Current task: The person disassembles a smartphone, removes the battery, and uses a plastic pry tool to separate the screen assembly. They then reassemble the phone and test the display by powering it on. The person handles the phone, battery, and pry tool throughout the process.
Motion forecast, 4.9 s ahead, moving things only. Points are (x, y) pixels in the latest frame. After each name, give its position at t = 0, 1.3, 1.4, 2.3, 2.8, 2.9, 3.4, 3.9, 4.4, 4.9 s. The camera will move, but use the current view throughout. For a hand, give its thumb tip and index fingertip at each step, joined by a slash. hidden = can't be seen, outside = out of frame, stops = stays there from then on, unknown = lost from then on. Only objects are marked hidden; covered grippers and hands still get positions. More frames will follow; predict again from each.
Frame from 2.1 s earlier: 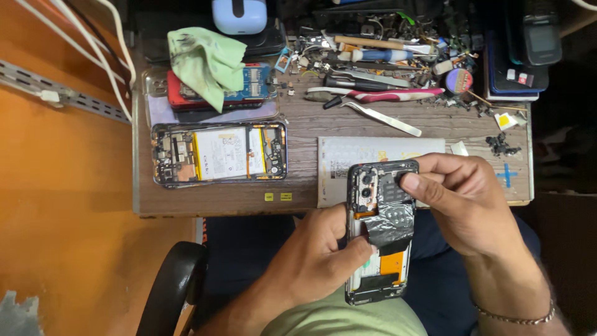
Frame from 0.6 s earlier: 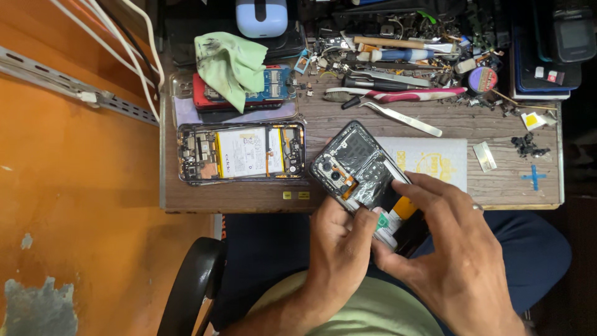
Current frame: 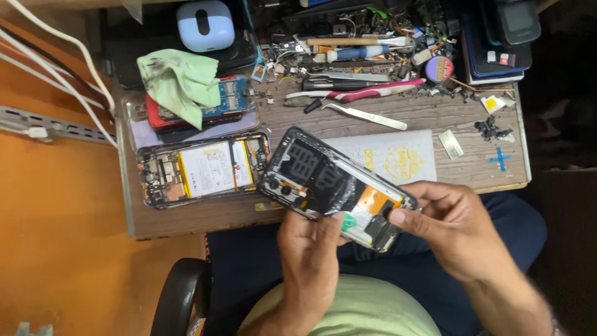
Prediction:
opened smartphone with orange flex cable and green tab: (336, 189) (374, 168) (376, 166) (370, 164) stops
hollow blue phone mid-frame: (205, 168) (205, 168) (205, 168) (205, 168) (178, 162) (188, 184) (338, 197) (360, 169) (375, 164) (398, 166)
left hand: (336, 212)/(338, 193) (329, 214)/(319, 189) (330, 214)/(319, 189) (234, 198)/(219, 177) (186, 204)/(188, 199) (190, 225)/(185, 218) (342, 244)/(341, 234) (329, 231)/(325, 212) (296, 197)/(286, 172) (333, 180)/(331, 155)
right hand: (398, 217)/(391, 200) (424, 161)/(429, 138) (424, 157)/(424, 132) (463, 149)/(474, 129) (477, 159)/(486, 155) (452, 182)/(473, 163) (384, 252)/(398, 162) (413, 212)/(403, 140) (428, 202)/(416, 134) (451, 205)/(444, 133)

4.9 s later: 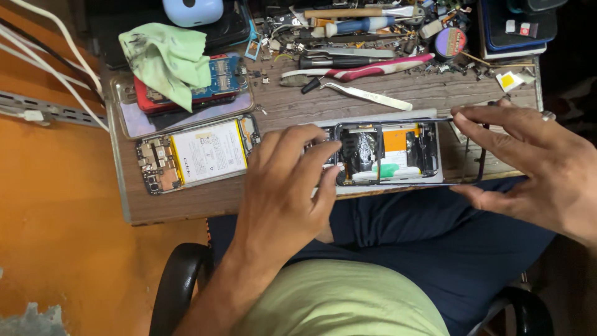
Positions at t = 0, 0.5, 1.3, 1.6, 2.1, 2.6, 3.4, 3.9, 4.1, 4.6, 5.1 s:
opened smartphone with orange flex cable and green tab: (373, 154) (373, 154) (373, 154) (373, 154) (378, 153) (364, 147) (381, 136) (391, 131) (395, 136) (390, 282) (367, 289)
hollow blue phone mid-frame: (409, 153) (411, 159) (404, 150) (385, 150) (378, 153) (363, 147) (379, 136) (390, 144) (394, 149) (390, 287) (366, 291)
left hand: (336, 170)/(334, 144) (373, 176)/(369, 115) (355, 171)/(356, 118) (365, 183)/(363, 111) (326, 194)/(320, 141) (306, 182)/(317, 140) (308, 177)/(323, 141) (346, 168)/(357, 121) (335, 160)/(360, 126) (357, 309)/(357, 275) (354, 313)/(356, 258)
right hand: (465, 195)/(461, 117) (467, 205)/(475, 124) (461, 190)/(459, 114) (438, 184)/(425, 117) (439, 187)/(421, 119) (442, 195)/(440, 131) (443, 179)/(435, 127) (460, 150)/(441, 111) (474, 148)/(455, 115) (429, 307)/(414, 260) (397, 299)/(392, 281)

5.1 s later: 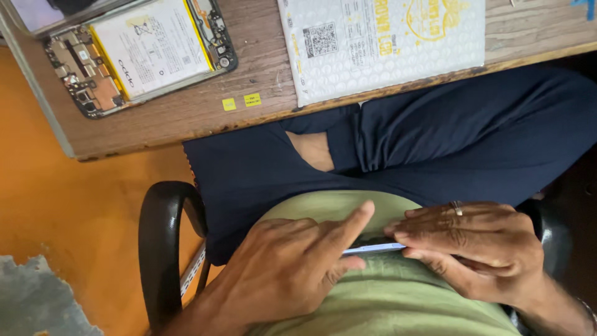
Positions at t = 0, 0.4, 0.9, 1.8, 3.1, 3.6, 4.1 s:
opened smartphone with orange flex cable and green tab: (375, 245) (382, 240) (378, 240) (390, 234) (391, 240) (399, 242) (405, 242)
hollow blue phone mid-frame: (375, 248) (382, 240) (377, 237) (390, 229) (391, 242) (399, 242) (401, 246)
left hand: (357, 269)/(361, 208) (349, 254)/(361, 220) (357, 256)/(366, 221) (363, 251)/(376, 217) (376, 254)/(378, 230) (377, 257)/(391, 228) (386, 261)/(389, 230)
right hand: (409, 253)/(405, 233) (400, 245)/(409, 216) (393, 239)/(401, 223) (398, 240)/(402, 216) (398, 247)/(401, 223) (403, 247)/(407, 231) (417, 252)/(407, 241)

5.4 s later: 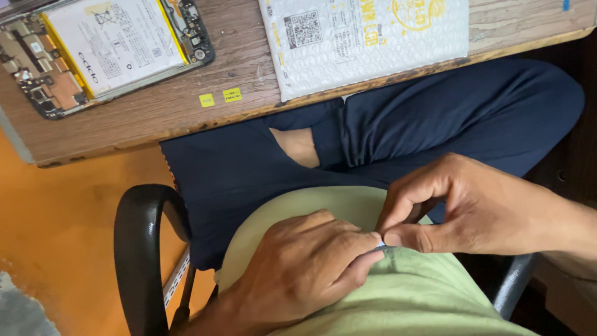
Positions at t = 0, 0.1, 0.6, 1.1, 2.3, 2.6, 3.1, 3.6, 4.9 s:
opened smartphone with orange flex cable and green tab: (382, 244) (383, 244) (383, 243) (387, 242) (390, 242) (389, 240) (391, 236) (375, 239) (351, 256)
hollow blue phone mid-frame: (382, 244) (383, 244) (382, 243) (386, 244) (388, 243) (389, 241) (391, 236) (376, 234) (351, 258)
left hand: (376, 259)/(373, 239) (374, 259)/(373, 240) (375, 256)/(371, 237) (367, 257)/(374, 245) (376, 263)/(374, 244) (366, 262)/(373, 251) (358, 255)/(373, 238) (354, 249)/(366, 230) (341, 278)/(345, 243)
right hand: (391, 247)/(383, 248) (394, 250)/(381, 248) (395, 244)/(389, 242) (399, 258)/(389, 246) (396, 243)/(390, 241) (398, 238)/(387, 241) (396, 248)/(390, 236) (386, 235)/(386, 220) (396, 256)/(398, 241)

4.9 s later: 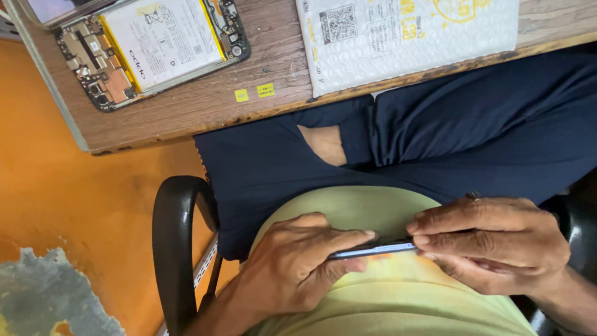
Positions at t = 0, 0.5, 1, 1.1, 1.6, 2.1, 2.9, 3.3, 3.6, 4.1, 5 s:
opened smartphone with orange flex cable and green tab: (375, 248) (402, 245) (420, 238) (418, 238) (416, 238) (419, 235) (417, 238) (411, 243) (426, 236) (486, 226) (431, 239)
hollow blue phone mid-frame: (375, 250) (401, 247) (420, 241) (417, 239) (416, 234) (419, 236) (416, 241) (410, 245) (426, 237) (484, 230) (431, 240)
left hand: (364, 268)/(369, 235) (397, 273)/(417, 208) (398, 257)/(415, 226) (396, 255)/(417, 224) (394, 253)/(411, 225) (389, 251)/(407, 226) (385, 254)/(403, 228) (380, 259)/(400, 233) (392, 249)/(409, 222) (452, 241)/(442, 173) (435, 250)/(443, 220)
right hand: (421, 251)/(424, 235) (424, 251)/(428, 236) (432, 248)/(442, 230) (433, 247)/(439, 231) (434, 242)/(442, 215) (458, 245)/(459, 213) (471, 244)/(464, 223) (456, 253)/(446, 232) (463, 257)/(458, 217) (523, 251)/(531, 214) (451, 262)/(437, 235)

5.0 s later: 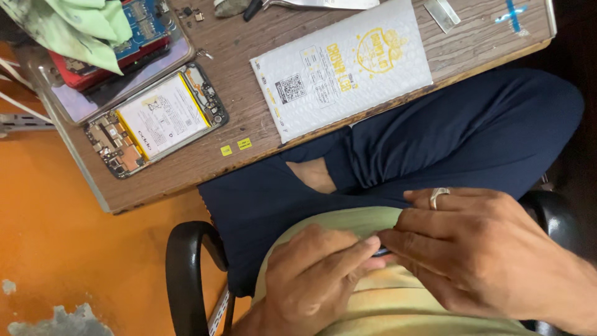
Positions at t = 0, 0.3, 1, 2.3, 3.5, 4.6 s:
opened smartphone with orange flex cable and green tab: (382, 250) (361, 257) (365, 250) (351, 253) (385, 242) (384, 244)
hollow blue phone mid-frame: (382, 251) (361, 259) (365, 244) (351, 252) (385, 238) (384, 240)
left hand: (387, 260)/(377, 234) (378, 270)/(362, 213) (354, 260)/(351, 237) (336, 263)/(330, 247) (356, 253)/(359, 233) (350, 259)/(349, 240)
right hand: (408, 268)/(389, 246) (393, 277)/(367, 239) (380, 252)/(379, 232) (377, 256)/(372, 234) (417, 246)/(409, 216) (417, 260)/(409, 215)

